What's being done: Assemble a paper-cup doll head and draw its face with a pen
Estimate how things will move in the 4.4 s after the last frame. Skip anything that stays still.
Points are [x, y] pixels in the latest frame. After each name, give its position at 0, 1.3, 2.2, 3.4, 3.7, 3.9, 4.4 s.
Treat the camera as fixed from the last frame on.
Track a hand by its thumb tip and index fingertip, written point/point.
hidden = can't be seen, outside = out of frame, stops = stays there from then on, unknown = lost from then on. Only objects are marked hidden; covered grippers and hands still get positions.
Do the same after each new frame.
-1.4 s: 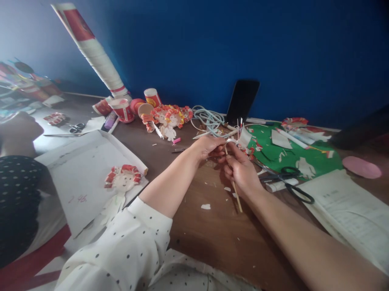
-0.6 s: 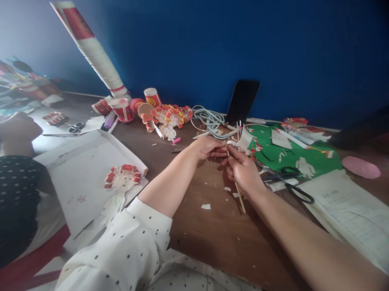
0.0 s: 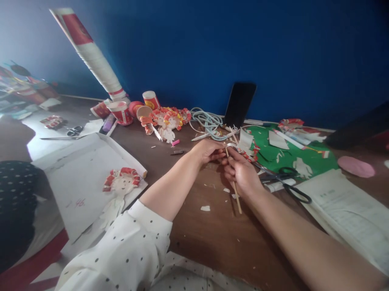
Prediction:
left hand: [227, 145]/[226, 145] [228, 147]/[225, 148] [230, 143]/[225, 147] [226, 148]/[225, 151] stops
right hand: [225, 157]/[225, 147] [222, 160]/[222, 150] [224, 161]/[224, 150] [224, 160]/[225, 151] stops

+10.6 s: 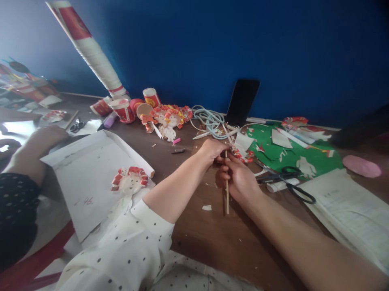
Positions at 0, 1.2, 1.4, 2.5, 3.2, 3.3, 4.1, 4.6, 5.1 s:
left hand: [235, 145]/[228, 148] [229, 144]/[224, 149] [229, 144]/[224, 149] [227, 133]/[222, 145] [226, 145]/[224, 146] [225, 145]/[224, 146] [224, 146]/[218, 145] [224, 145]/[217, 145] [225, 139]/[219, 144]

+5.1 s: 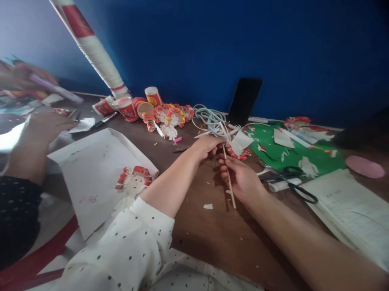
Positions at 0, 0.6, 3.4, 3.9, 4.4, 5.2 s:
wooden chopstick: [229, 177] [215, 198] hidden [245, 191] stops
paper-cup doll head with partly curled hair strips: [239, 144] [237, 145] [238, 147] [250, 148] [252, 148] [254, 149]
left hand: [227, 138]/[221, 143] [226, 129]/[218, 143] [217, 134]/[215, 135] [225, 146]/[223, 144] [227, 148]/[226, 148] [228, 147]/[228, 151]
right hand: [224, 162]/[223, 155] [213, 178]/[213, 174] unknown

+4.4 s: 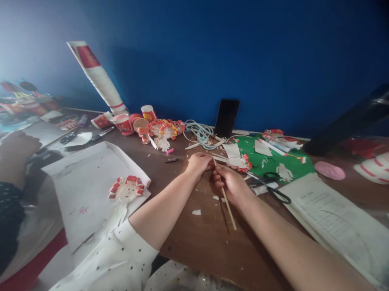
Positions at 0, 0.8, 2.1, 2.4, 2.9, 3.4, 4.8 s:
left hand: [213, 157]/[212, 157] [214, 157]/[214, 159] [216, 160]/[217, 161] [218, 159]/[219, 161] [217, 159]/[219, 160] [218, 160]/[220, 160] [221, 161]/[219, 162]
right hand: [214, 168]/[213, 166] [216, 168]/[215, 161] stops

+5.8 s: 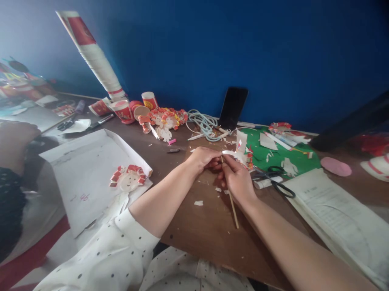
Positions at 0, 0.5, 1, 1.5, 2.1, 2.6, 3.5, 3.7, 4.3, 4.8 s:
paper-cup doll head with partly curled hair strips: [242, 150] [240, 151] [240, 150] [241, 150] [242, 150] [243, 155] [236, 153] [236, 153] [234, 149] [237, 149]
right hand: [221, 163]/[217, 156] [221, 162]/[216, 160] [223, 161]/[218, 158] [225, 160]/[223, 152] [224, 162]/[218, 156] [223, 163]/[218, 162] [220, 164]/[221, 158] [221, 164]/[222, 156] [219, 165]/[221, 158] [223, 165]/[225, 157]

